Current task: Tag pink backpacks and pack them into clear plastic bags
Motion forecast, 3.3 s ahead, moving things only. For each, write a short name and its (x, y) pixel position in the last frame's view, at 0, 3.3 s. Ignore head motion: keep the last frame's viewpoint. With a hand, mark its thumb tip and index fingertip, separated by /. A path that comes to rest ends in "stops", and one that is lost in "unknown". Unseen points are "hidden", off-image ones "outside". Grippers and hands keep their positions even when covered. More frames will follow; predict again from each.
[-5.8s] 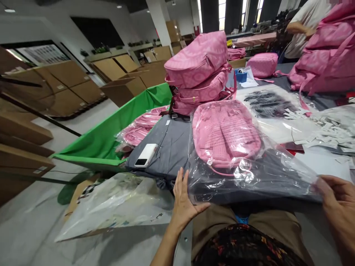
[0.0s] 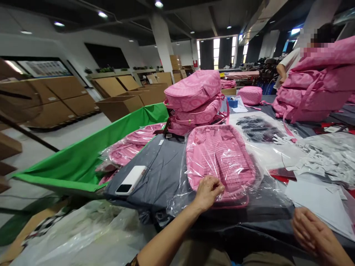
left hand: (223, 187)/(221, 191) (199, 185)/(198, 189)
right hand: (289, 207)/(290, 217) (231, 194)/(239, 198)

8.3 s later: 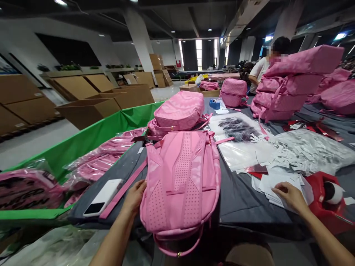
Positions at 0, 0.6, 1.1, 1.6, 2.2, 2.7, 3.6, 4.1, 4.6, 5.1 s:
pink backpack with perforated straps: (181, 181) (182, 180) (182, 180) (182, 180) (184, 175) (185, 172) (185, 173) (185, 174) (187, 170) (184, 173)
white tissue paper sheet: (284, 185) (286, 203) (251, 230) (250, 248) (233, 233) (217, 223) (206, 233) (205, 244) (214, 228) (212, 226)
left hand: (148, 178)/(147, 180) (228, 237)/(226, 205) (251, 248)/(243, 238) (206, 241)/(202, 229) (220, 246)/(216, 235) (229, 242)/(227, 246) unknown
right hand: (271, 186)/(275, 190) (257, 211)/(259, 215) unknown

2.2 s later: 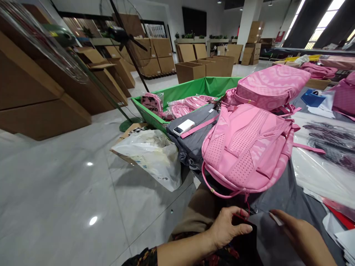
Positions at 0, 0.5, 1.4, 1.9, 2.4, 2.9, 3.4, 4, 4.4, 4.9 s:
white tissue paper sheet: (269, 236) (255, 211) (247, 208) (240, 213) (253, 212) (255, 209) (240, 216) (246, 218) (247, 208) (244, 208)
left hand: (255, 230)/(249, 218) (260, 238)/(253, 237) unknown
right hand: (275, 223)/(268, 215) (246, 202)/(248, 197) (261, 199)/(259, 198) (244, 201)/(241, 198) (264, 201)/(264, 198) (265, 196)/(265, 196) (243, 201)/(241, 195) (251, 206)/(248, 204) (250, 197)/(251, 195) (249, 204)/(245, 199)

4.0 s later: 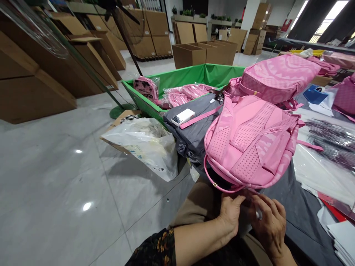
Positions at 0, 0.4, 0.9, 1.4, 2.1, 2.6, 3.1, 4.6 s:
pink backpack with perforated straps: (252, 142) (251, 142) (250, 143) (251, 143) (249, 142) (246, 143) (232, 139) (245, 144)
white tissue paper sheet: (248, 213) (250, 202) (247, 202) (247, 204) (253, 206) (254, 210) (246, 206) (251, 205)
left hand: (248, 192)/(243, 184) (246, 192)/(238, 184) (249, 193)/(245, 195) (253, 206)/(249, 196) (256, 197)/(255, 190) (258, 201)/(254, 207) (253, 201)/(245, 200) (252, 197)/(250, 190)
right hand: (254, 201)/(252, 199) (253, 193)/(255, 190) (252, 199)/(248, 194) (251, 199)/(249, 196) (256, 192)/(254, 198) (308, 230)/(304, 230) outside (257, 195)/(255, 197)

